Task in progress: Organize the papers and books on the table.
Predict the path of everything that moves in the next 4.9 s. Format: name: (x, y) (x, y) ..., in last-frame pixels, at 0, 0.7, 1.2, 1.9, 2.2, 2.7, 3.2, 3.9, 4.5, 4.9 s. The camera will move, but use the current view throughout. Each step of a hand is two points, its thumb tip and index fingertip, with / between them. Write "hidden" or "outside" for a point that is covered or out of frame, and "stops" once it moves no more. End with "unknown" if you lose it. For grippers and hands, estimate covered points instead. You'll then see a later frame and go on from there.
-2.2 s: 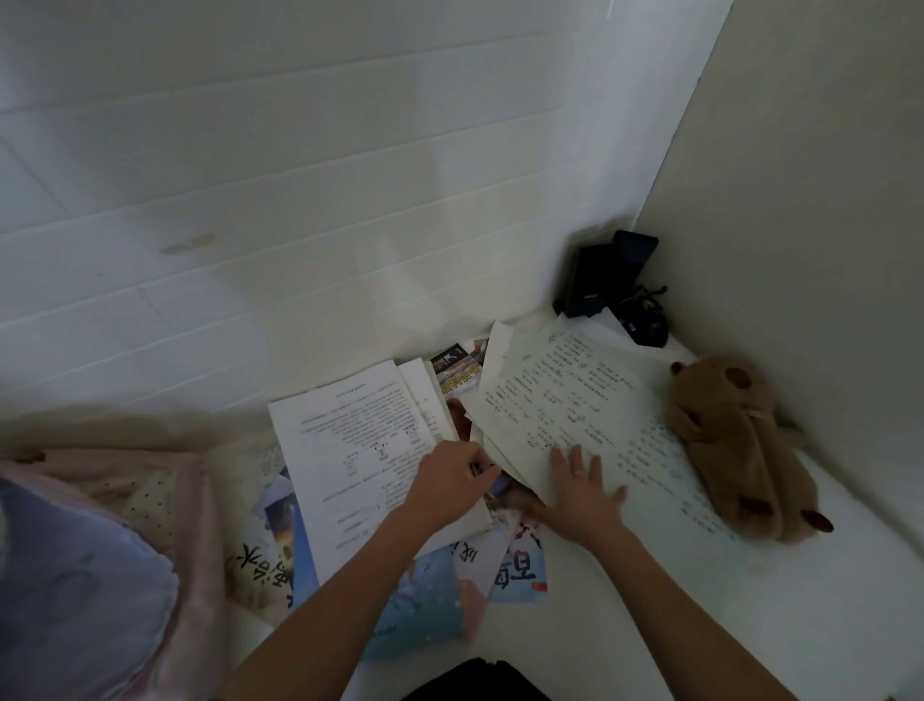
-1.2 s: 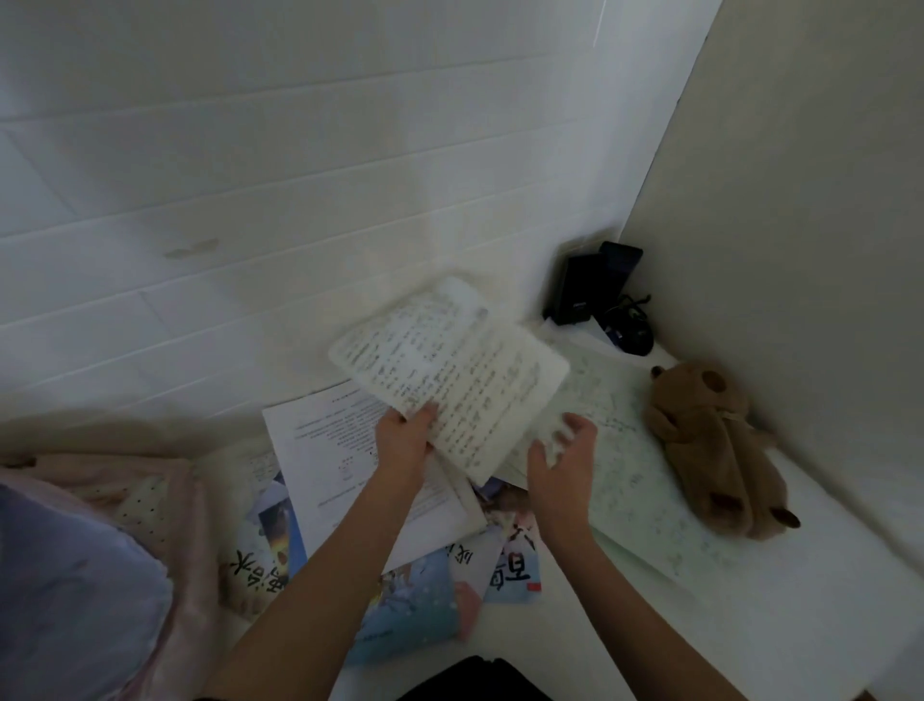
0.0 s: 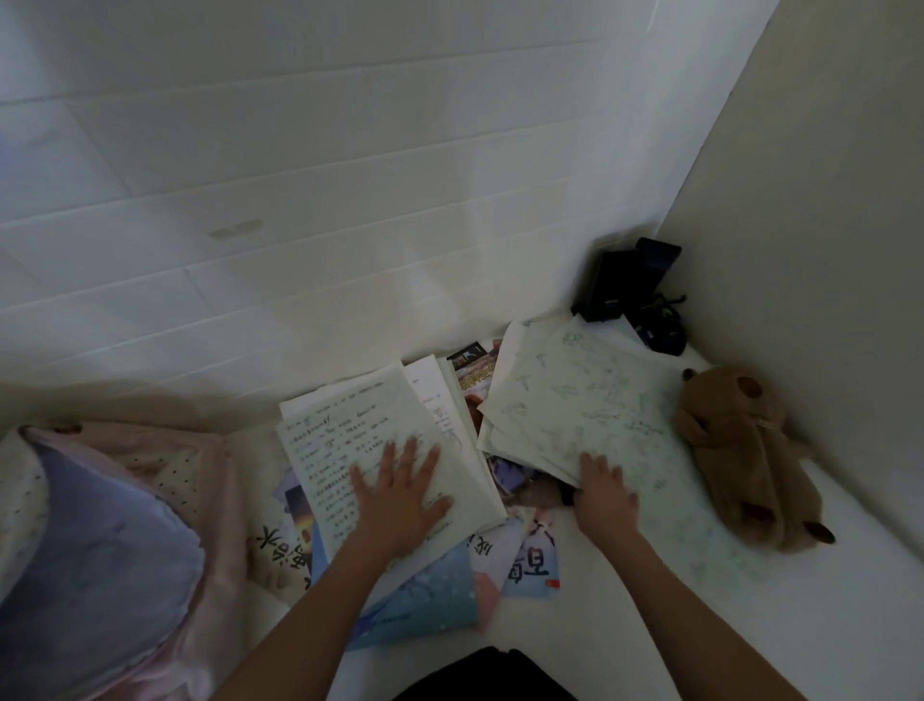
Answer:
green sheet with small handwriting: (378, 477) (289, 471) stops
green sheet with pencil doodles: (614, 431) (607, 426) (604, 396) (620, 347) (588, 303) (528, 333) (407, 434) (377, 470) (392, 477) (392, 477)
green sheet with large characters: hidden hidden (611, 436) (611, 436) (611, 436) (611, 436) (611, 436) (603, 405) (569, 314) (535, 369)
left hand: (448, 493)/(424, 437) (486, 441)/(475, 419) (574, 445)/(536, 415) (536, 333)/(583, 379) (530, 336)/(556, 331) (541, 359)/(552, 345) (475, 458)/(456, 415) (454, 440)/(441, 429) (487, 360)/(544, 389) (492, 386)/(487, 365)
right hand: (576, 487)/(587, 453) (576, 445)/(588, 459) (575, 365)/(592, 391) (638, 347)/(605, 335) (600, 351)/(571, 357) (497, 418)/(538, 355) (484, 442)/(501, 406) (598, 433)/(595, 436) (585, 350)/(580, 367) (579, 415)/(599, 404)

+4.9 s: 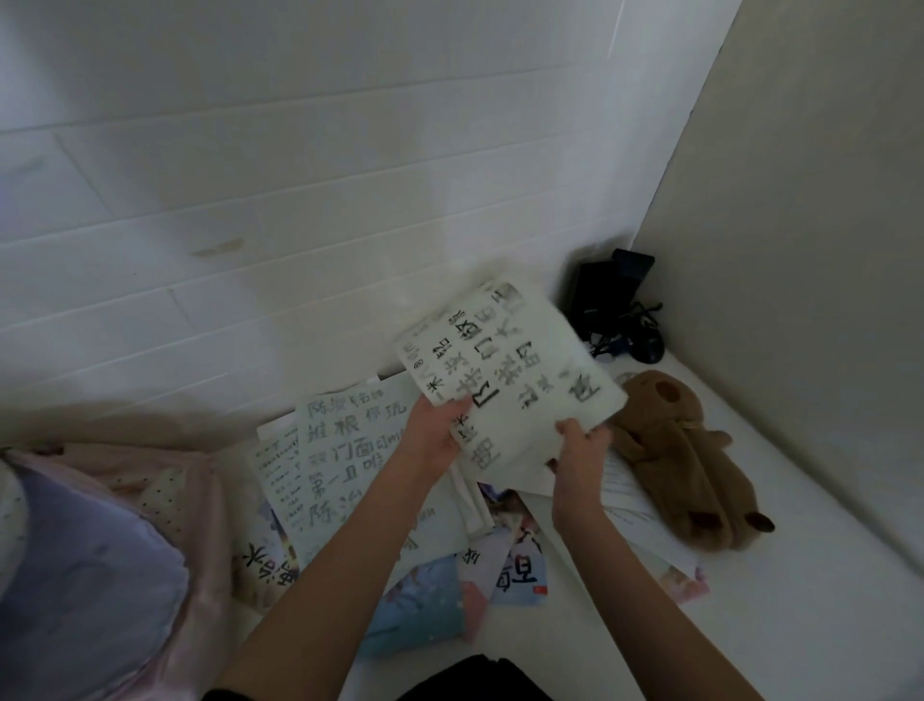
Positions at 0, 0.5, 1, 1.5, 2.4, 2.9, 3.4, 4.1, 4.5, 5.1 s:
green sheet with large characters: (508, 376) (493, 427) (496, 376) (472, 368) (360, 496) (272, 461) stops
white printed sheet: (628, 506) (628, 506) (628, 506) (628, 506) (543, 421) (546, 404) (441, 339) (428, 404) (377, 471) (366, 480)
white printed sheet: hidden hidden hidden hidden (562, 459) (562, 459) (562, 459) (562, 459) (562, 459) (566, 418)
left hand: (474, 395)/(469, 376) (463, 450)/(470, 425) (437, 422)/(432, 386) (443, 388)/(441, 371) (364, 472)/(336, 427) (444, 429)/(438, 421) (407, 364)/(475, 372) (415, 357)/(374, 327) (417, 476)/(381, 431) (412, 495)/(366, 451)
right hand: (559, 421)/(579, 409) (544, 410)/(549, 417) (525, 422)/(531, 402) (515, 382)/(516, 367) (528, 492)/(529, 451) (563, 414)/(550, 414) (485, 380)/(486, 386) (473, 421)/(462, 395) (452, 470)/(479, 425) (587, 493)/(576, 423)

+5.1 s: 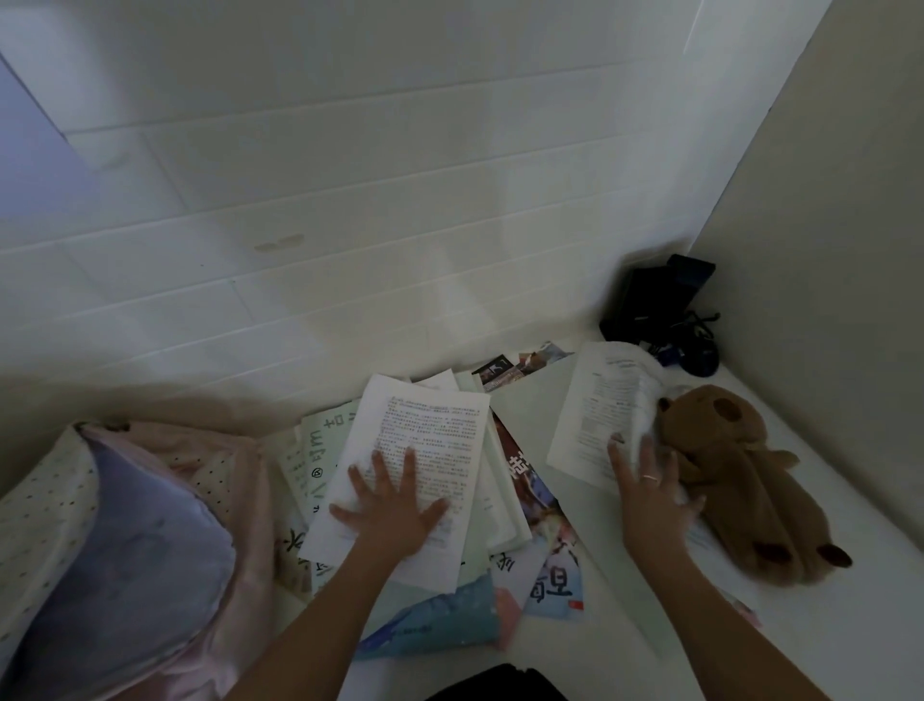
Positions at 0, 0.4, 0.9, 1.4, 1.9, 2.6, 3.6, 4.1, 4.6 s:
white printed sheet: (621, 434) (618, 425) (527, 400) (503, 413) (534, 415) (406, 480) (384, 483) stops
blank pale green sheet: (585, 506) (585, 506) (585, 506) (585, 506) (585, 506) (601, 475) (604, 468) (553, 438) (496, 405)
left hand: (448, 495)/(405, 447) (463, 472)/(425, 430) (524, 415)/(537, 402) (495, 457)/(481, 423) (487, 416)/(471, 403) (365, 470)/(319, 417) (508, 501)/(507, 451) unknown
right hand: (628, 508)/(621, 435) (653, 424)/(669, 388) (559, 453)/(539, 457) (541, 461)/(566, 475) (533, 405)/(522, 396) (527, 506)/(563, 461) (598, 487)/(597, 428) unknown

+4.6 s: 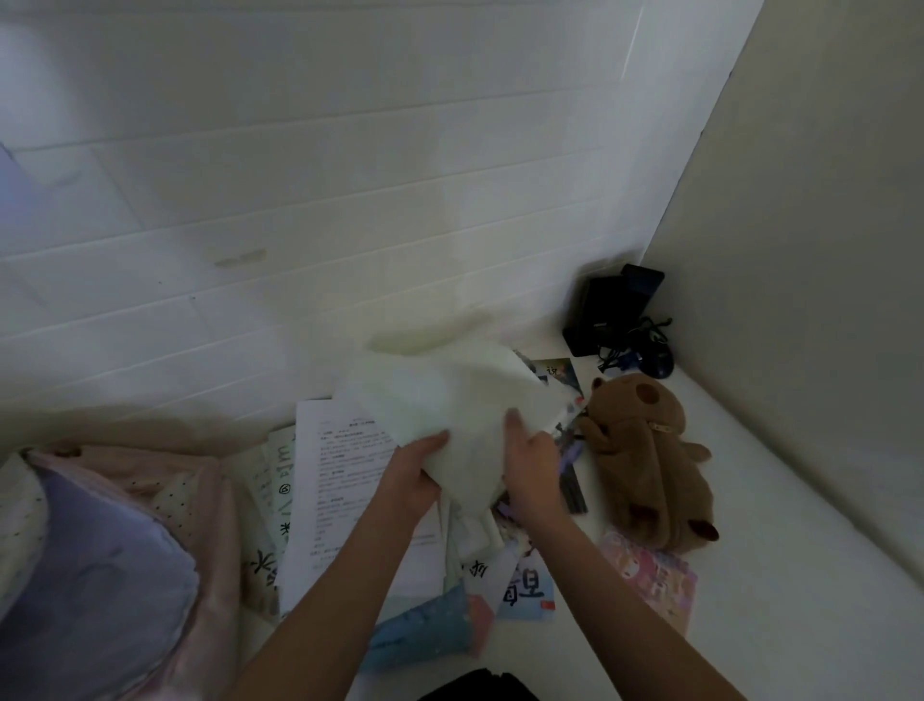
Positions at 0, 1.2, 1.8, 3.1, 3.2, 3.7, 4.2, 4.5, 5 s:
blank pale green sheet: (462, 412) (411, 462) (375, 502) (405, 394) (402, 374) (416, 386) (424, 394) (440, 423) (503, 412)
stack of papers: (469, 535) (469, 535) (361, 507) (377, 372) (374, 357) (396, 378) (411, 385) (434, 418) (500, 411)
left hand: (454, 434)/(457, 421) (323, 458)/(325, 490) (328, 486)/(261, 507) (379, 408)/(359, 376) (376, 395)/(349, 355) (397, 398)/(379, 363) (398, 390)/(382, 363) (411, 443)/(395, 417) (450, 454)/(441, 451)
right hand: (503, 413)/(493, 437) (459, 466)/(470, 424) (434, 479)/(479, 465) (445, 413)/(445, 384) (445, 399)/(449, 363) (448, 383)/(461, 354) (464, 380)/(471, 357) (462, 446)/(470, 421) (507, 438)/(518, 423)

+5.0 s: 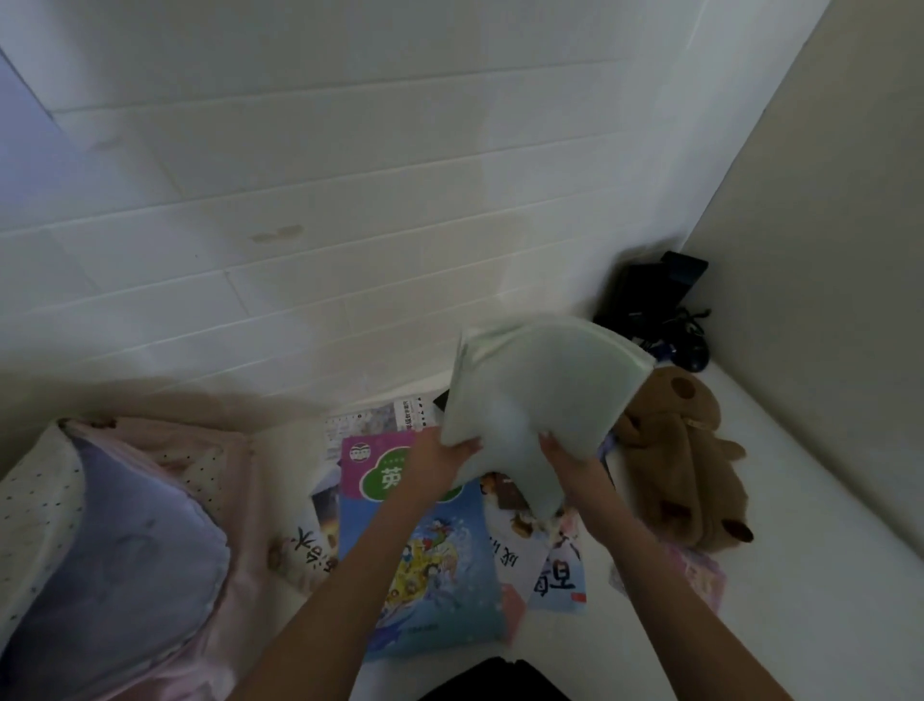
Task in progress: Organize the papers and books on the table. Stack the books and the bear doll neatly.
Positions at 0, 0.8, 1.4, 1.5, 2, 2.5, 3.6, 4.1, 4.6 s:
blank pale green sheet: (537, 402) (651, 435) (798, 518) (805, 523) stops
stack of papers: (537, 402) (652, 435) (798, 518) (805, 523) stops
book with camel cover: (540, 454) (540, 454) (540, 454) (540, 454) (540, 454) (546, 405) (444, 430) hidden hidden
book with bird cover: (558, 378) (558, 378) (558, 378) (558, 378) (558, 378) (558, 378) (485, 370) (471, 428) (510, 426)
left hand: (481, 442)/(471, 438) (635, 464)/(620, 452) (800, 587)/(764, 547) (788, 582)/(739, 508) (645, 451)/(642, 448) (467, 463)/(462, 473) (421, 467)/(427, 460) (459, 459)/(449, 462) (473, 475)/(469, 449)
right hand: (540, 429)/(550, 414) (743, 479)/(715, 480) (825, 550)/(834, 500) (819, 542)/(814, 504) (655, 493)/(636, 442) (534, 500)/(525, 453) (509, 458)/(491, 422) (502, 465)/(517, 427) (531, 429)/(531, 427)

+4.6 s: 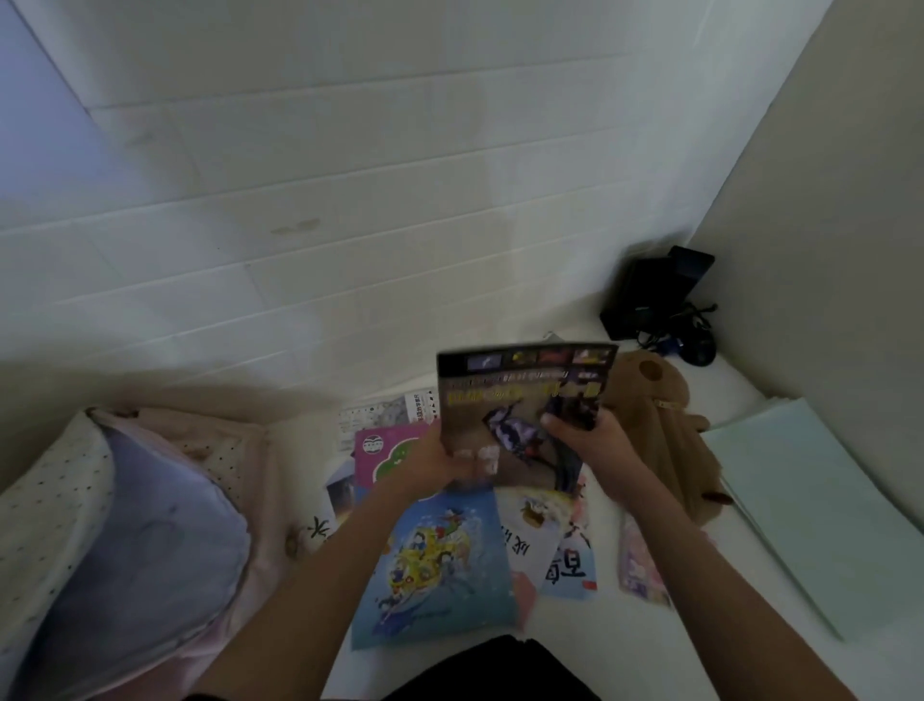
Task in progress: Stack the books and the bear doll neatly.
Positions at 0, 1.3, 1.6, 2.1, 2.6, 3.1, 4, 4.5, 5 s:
blue and pink English textbook: (430, 538) (458, 337) (526, 400) (717, 354) (750, 433) (732, 452) stops
book with bird cover: (520, 416) (463, 439) (522, 446) (775, 479) (853, 521) (848, 517) (824, 515) stops
pink and white storybook: (531, 538) (531, 538) (531, 538) (531, 538) (531, 538) (531, 538) (514, 531) (505, 512) (481, 499)
left hand: (485, 463)/(480, 439) (424, 437)/(416, 417) (480, 472)/(479, 442) (755, 473)/(742, 455) (813, 527)/(783, 513) (810, 535)/(772, 502) (501, 534)/(465, 476) (477, 451)/(484, 431) (428, 462)/(414, 444)
right hand: (542, 418)/(541, 416) (507, 429)/(500, 417) (528, 453)/(533, 430) (783, 441)/(833, 427) (855, 499)/(880, 452) (820, 501)/(814, 479) (510, 532)/(511, 443) (498, 478)/(507, 453) (503, 507)/(516, 508)

